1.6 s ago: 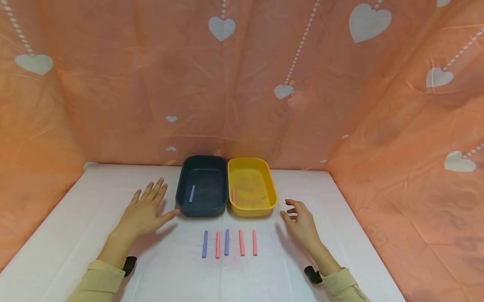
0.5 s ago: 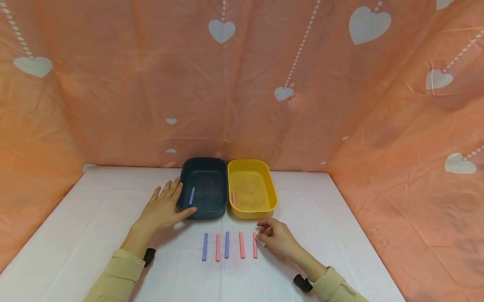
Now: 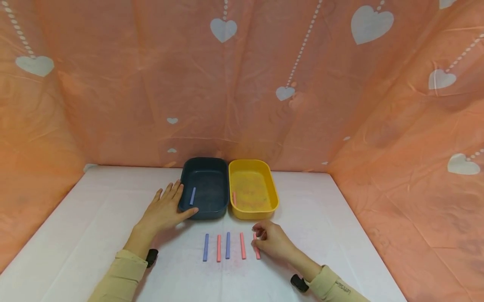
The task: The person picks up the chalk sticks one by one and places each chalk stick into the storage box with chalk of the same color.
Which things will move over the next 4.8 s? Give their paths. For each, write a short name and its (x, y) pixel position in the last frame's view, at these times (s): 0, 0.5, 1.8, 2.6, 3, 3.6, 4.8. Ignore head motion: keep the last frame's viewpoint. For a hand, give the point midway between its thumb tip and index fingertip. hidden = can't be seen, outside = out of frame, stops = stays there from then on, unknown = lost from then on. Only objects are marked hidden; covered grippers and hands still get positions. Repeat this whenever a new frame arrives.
pink chalk stick: (256, 246) (256, 246) (255, 230) (252, 200) (249, 195) (243, 195) (239, 199)
right hand: (249, 238) (248, 240) (251, 222) (250, 194) (246, 188) (239, 187) (234, 195)

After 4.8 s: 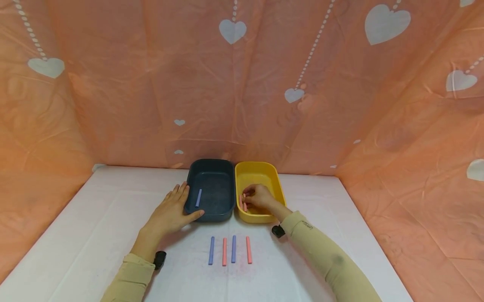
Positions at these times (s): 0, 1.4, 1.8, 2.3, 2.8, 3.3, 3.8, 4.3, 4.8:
right hand: (240, 197) (248, 194) (250, 205) (247, 227) (244, 239) stops

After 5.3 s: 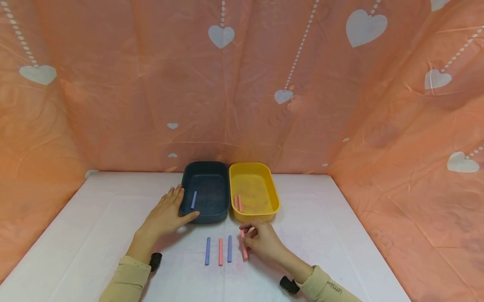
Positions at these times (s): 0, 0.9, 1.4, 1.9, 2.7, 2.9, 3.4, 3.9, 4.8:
pink chalk stick: (244, 245) (247, 209) (247, 201) stops
right hand: (239, 235) (244, 201) (244, 193) (242, 194) (240, 198) (240, 199) (239, 200) (240, 198) (243, 210)

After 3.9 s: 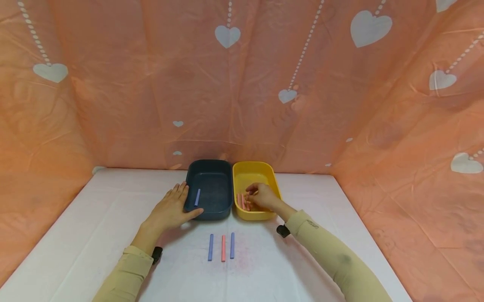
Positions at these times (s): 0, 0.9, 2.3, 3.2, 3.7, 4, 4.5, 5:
blue chalk stick: (232, 245) (232, 245) (232, 246) (231, 246) (228, 240) (226, 232) (218, 218) (213, 206)
right hand: (243, 196) (246, 208) (227, 240) (224, 239) (224, 232) (222, 224) (215, 210) (209, 199)

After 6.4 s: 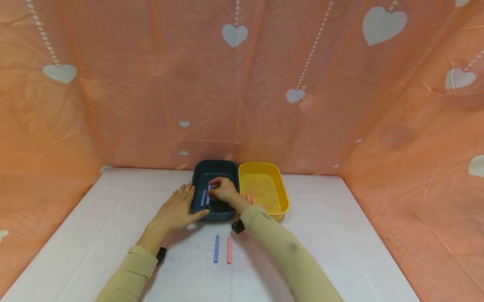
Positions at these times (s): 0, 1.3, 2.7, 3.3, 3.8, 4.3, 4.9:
right hand: (205, 189) (205, 194) (213, 193) (222, 205) (226, 225) (226, 235) (225, 241)

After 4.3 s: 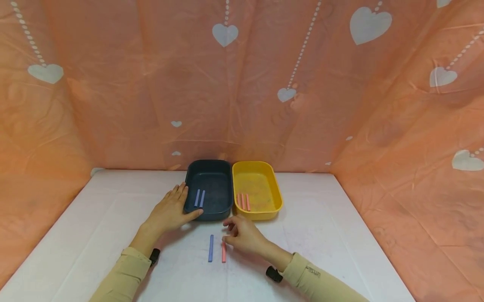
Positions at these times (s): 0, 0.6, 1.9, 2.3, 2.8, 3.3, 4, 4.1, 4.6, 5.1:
pink chalk stick: (224, 249) (223, 249) (221, 249) (222, 249) (224, 241) (232, 225) (243, 209) (244, 207) (250, 200) (252, 196)
right hand: (220, 234) (219, 240) (216, 242) (216, 242) (221, 234) (227, 217) (239, 201) (241, 199) (248, 192) (249, 189)

